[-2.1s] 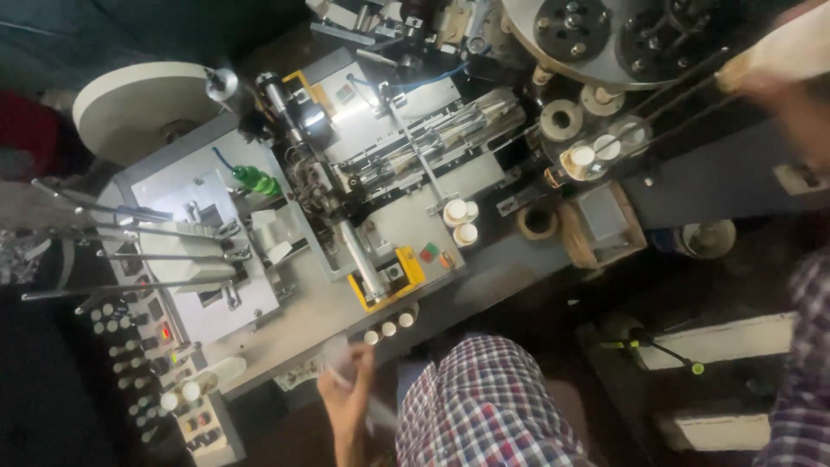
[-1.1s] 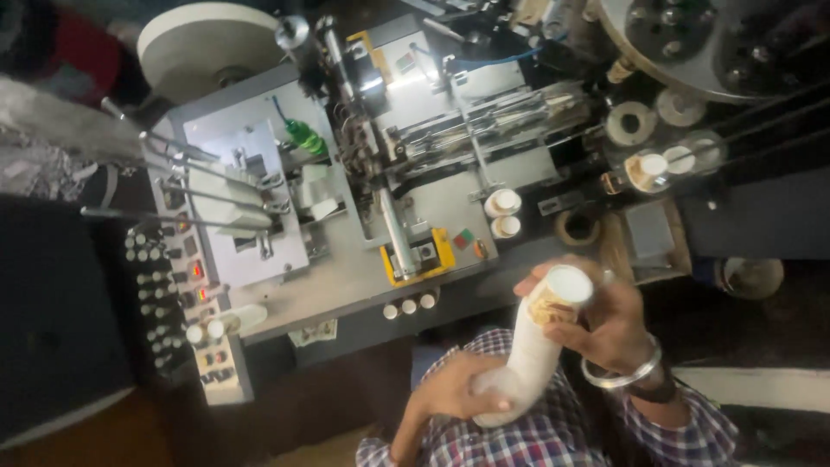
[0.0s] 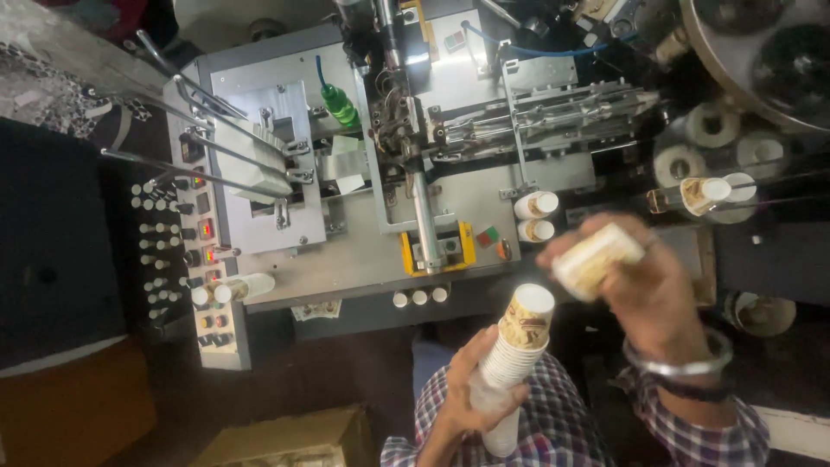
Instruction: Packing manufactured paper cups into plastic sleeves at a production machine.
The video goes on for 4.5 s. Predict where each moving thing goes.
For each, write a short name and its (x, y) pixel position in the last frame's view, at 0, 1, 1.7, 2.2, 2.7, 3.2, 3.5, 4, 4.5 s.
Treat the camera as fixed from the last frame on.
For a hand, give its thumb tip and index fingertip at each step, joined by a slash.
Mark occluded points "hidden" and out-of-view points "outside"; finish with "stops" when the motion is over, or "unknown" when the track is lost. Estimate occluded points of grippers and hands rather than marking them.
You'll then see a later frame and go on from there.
short stack of paper cups: (598, 259) (557, 297) (592, 250) (638, 230) (583, 287) (625, 237) (612, 268) (634, 250) (577, 315)
right hand: (601, 273)/(583, 230) (566, 320)/(548, 270) (629, 245)/(573, 231) (685, 233)/(627, 203) (599, 309)/(568, 264) (671, 222)/(608, 205) (631, 283)/(588, 246) (681, 235)/(615, 217) (592, 340)/(569, 286)

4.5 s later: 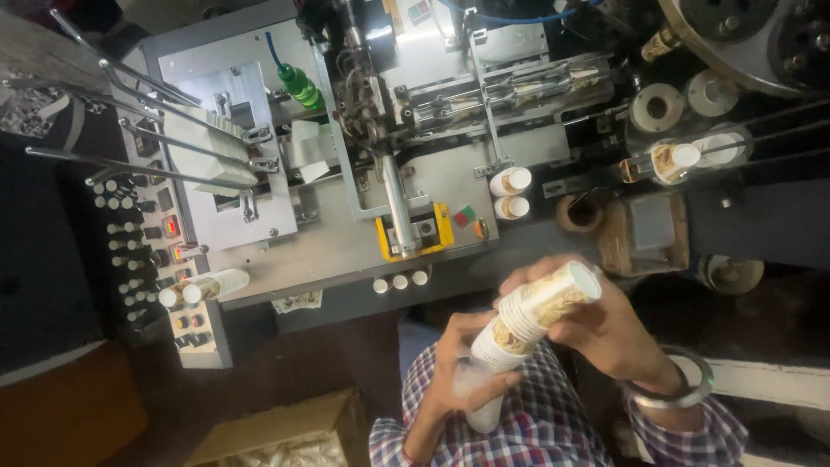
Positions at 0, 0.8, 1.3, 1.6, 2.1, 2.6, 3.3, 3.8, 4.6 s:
long stack of printed paper cups: (495, 358) (504, 356) (491, 372) (474, 374) (411, 366) (284, 392) (202, 411) (183, 424) (189, 415)
short stack of paper cups: (550, 298) (593, 274) (533, 314) (626, 258) hidden hidden (274, 296) (223, 302) (207, 309)
bundle of clear plastic sleeves: (471, 379) (468, 375) (457, 380) (440, 384) (380, 430) (251, 429) (175, 417) (158, 435) (173, 413)
left hand: (515, 376)/(489, 318) (516, 379)/(496, 321) (500, 384)/(493, 318) (484, 395)/(483, 328) (399, 441)/(386, 368) (261, 462)/(278, 380) (187, 429)/(220, 401) (171, 435)/(196, 408) (180, 429)/(203, 390)
right hand: (564, 324)/(541, 269) (601, 294)/(568, 249) (528, 344)/(517, 288) (659, 275)/(612, 225) (421, 341)/(420, 302) (281, 386)/(295, 342) (268, 311)/(283, 294) (224, 315)/(225, 287) (183, 357)/(188, 331)

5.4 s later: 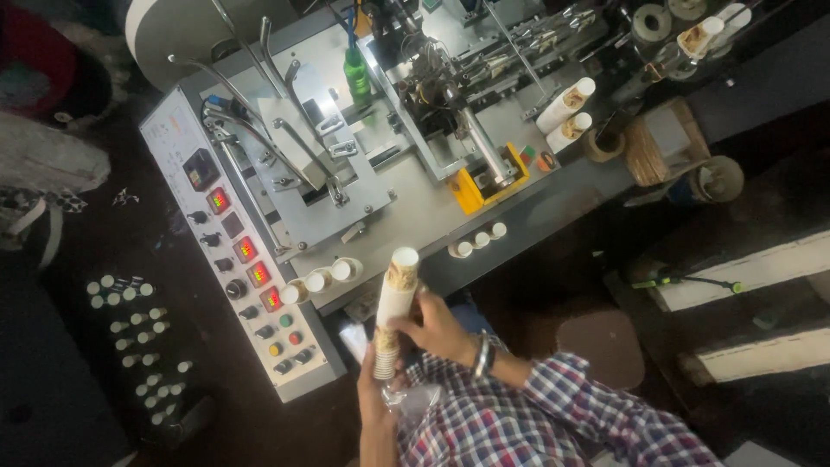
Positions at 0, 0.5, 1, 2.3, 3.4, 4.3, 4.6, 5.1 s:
long stack of printed paper cups: (388, 344) (362, 365) (369, 363) (384, 347) (437, 206) stops
short stack of paper cups: (398, 288) (375, 258) (367, 259) stops
bundle of clear plastic sleeves: (363, 353) (342, 374) (342, 372) (353, 354) (377, 327) (372, 321) (376, 313) (373, 338)
clear plastic sleeve: hidden hidden hidden hidden hidden (401, 316) (405, 356) (421, 367)
left hand: (369, 348)/(388, 342) (343, 367)/(356, 357) (348, 364)/(363, 351) (355, 347)/(371, 336) (394, 320)/(390, 300) (378, 317)/(393, 327) (393, 325)/(401, 323) (403, 341)/(410, 345)
right hand: (388, 322)/(391, 290) (374, 272)/(375, 244) (378, 317)/(379, 281) (365, 267)/(369, 235) (435, 222)/(462, 191) (417, 294)/(420, 300) (400, 309)/(387, 302) (422, 322)/(425, 335)

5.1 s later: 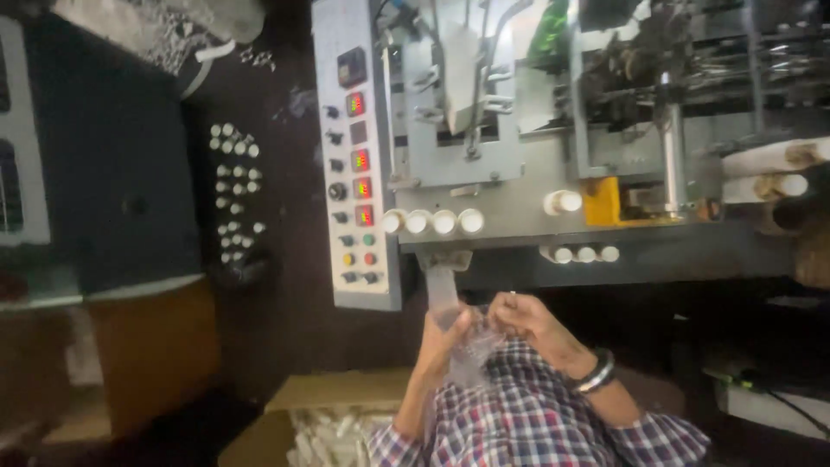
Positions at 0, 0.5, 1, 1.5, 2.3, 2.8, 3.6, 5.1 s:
short stack of paper cups: (444, 222) (444, 222) (444, 222) (444, 222) (444, 222) (444, 222) (444, 222) (452, 253)
short stack of paper cups: (471, 221) (471, 221) (469, 281) (448, 368) outside hidden hidden hidden
bundle of clear plastic sleeves: (444, 301) (432, 292) (444, 286) (435, 306) (337, 441) (425, 320) (458, 275) (430, 279)
clear plastic sleeve: (475, 348) (479, 310) (469, 298) (449, 365) outside hidden hidden hidden
clear plastic sleeve: hidden hidden hidden hidden hidden (437, 292) (481, 331) (451, 256)
left hand: (472, 318)/(475, 324) (455, 294)/(463, 299) (451, 268)/(452, 271) (448, 324)/(453, 316) outside/(335, 455) (430, 340)/(417, 314) (483, 292)/(488, 293) (440, 259)/(442, 259)
right hand: (499, 311)/(496, 323) (482, 283)/(478, 284) (466, 249)/(471, 241) (463, 313)/(462, 326) (416, 334)/(410, 323) (447, 312)/(453, 315) (497, 288)/(488, 280) (452, 240)/(449, 233)

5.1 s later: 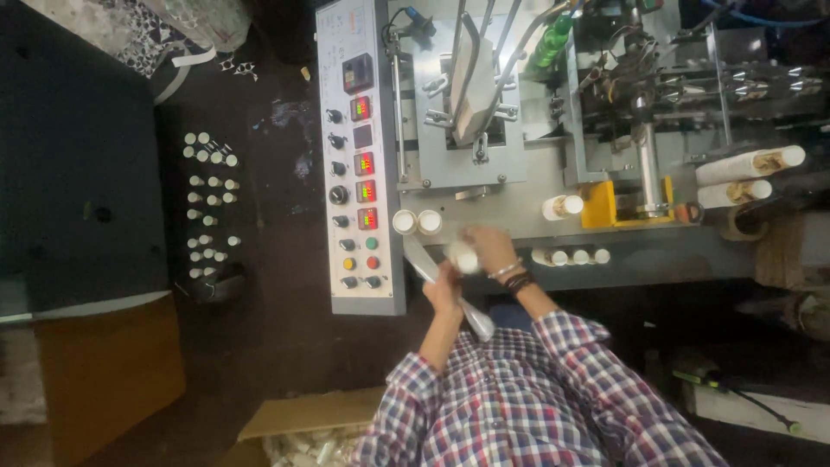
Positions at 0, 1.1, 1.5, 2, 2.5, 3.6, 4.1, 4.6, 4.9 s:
short stack of paper cups: (429, 222) (429, 222) (429, 222) (429, 222) (429, 222) (429, 222) (429, 222) (424, 389) (425, 363)
bundle of clear plastic sleeves: (438, 282) (375, 364) (407, 338) (476, 313) (459, 299) (481, 331) (416, 249) (435, 285) (410, 324)
clear plastic sleeve: hidden hidden hidden hidden (474, 307) (476, 362) (437, 236) (426, 379) (427, 350)
left hand: (449, 262)/(450, 262) (410, 346)/(408, 331) (436, 366)/(407, 329) (495, 337)/(461, 286) (470, 311)/(467, 308) (468, 345)/(481, 337) (422, 227)/(424, 224) (446, 292)/(450, 290) (430, 327)/(433, 321)
right hand: (466, 241)/(462, 234) (415, 361)/(408, 343) (427, 354)/(426, 333) (477, 307)/(481, 305) (486, 301)/(492, 303) (473, 349)/(472, 340) (437, 192)/(434, 187) (438, 325)/(435, 318) (452, 281)/(447, 282)

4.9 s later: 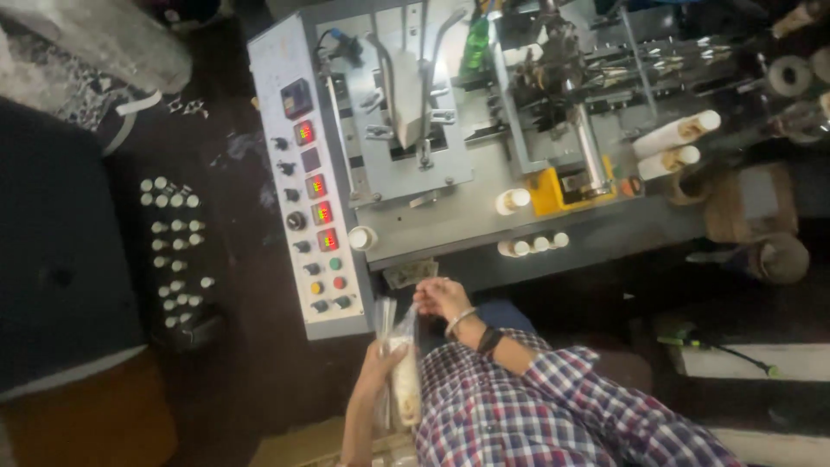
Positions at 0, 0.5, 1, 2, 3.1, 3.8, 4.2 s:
short stack of paper cups: (362, 239) (362, 239) (369, 237) (382, 232) stops
tall stack of printed paper cups: (668, 162) (668, 162) (680, 150) (623, 246) (485, 324) (434, 357) (421, 355)
short stack of paper cups: hidden hidden hidden hidden hidden (454, 234) (407, 228)
bundle of clear plastic sleeves: (385, 348) (386, 323) (386, 297) (397, 347) (474, 301) (415, 343) (397, 344)
left hand: (405, 346)/(407, 339) (377, 371)/(372, 356) (388, 242)/(348, 228) (404, 323)/(385, 318) (499, 313)/(475, 278) (445, 362)/(413, 325) (433, 362)/(401, 332)
right hand: (420, 297)/(415, 298) (440, 353)/(435, 335) (657, 171)/(701, 159) (592, 242)/(600, 235) (503, 263)/(491, 243) (439, 267)/(449, 246) (408, 241)/(417, 215)

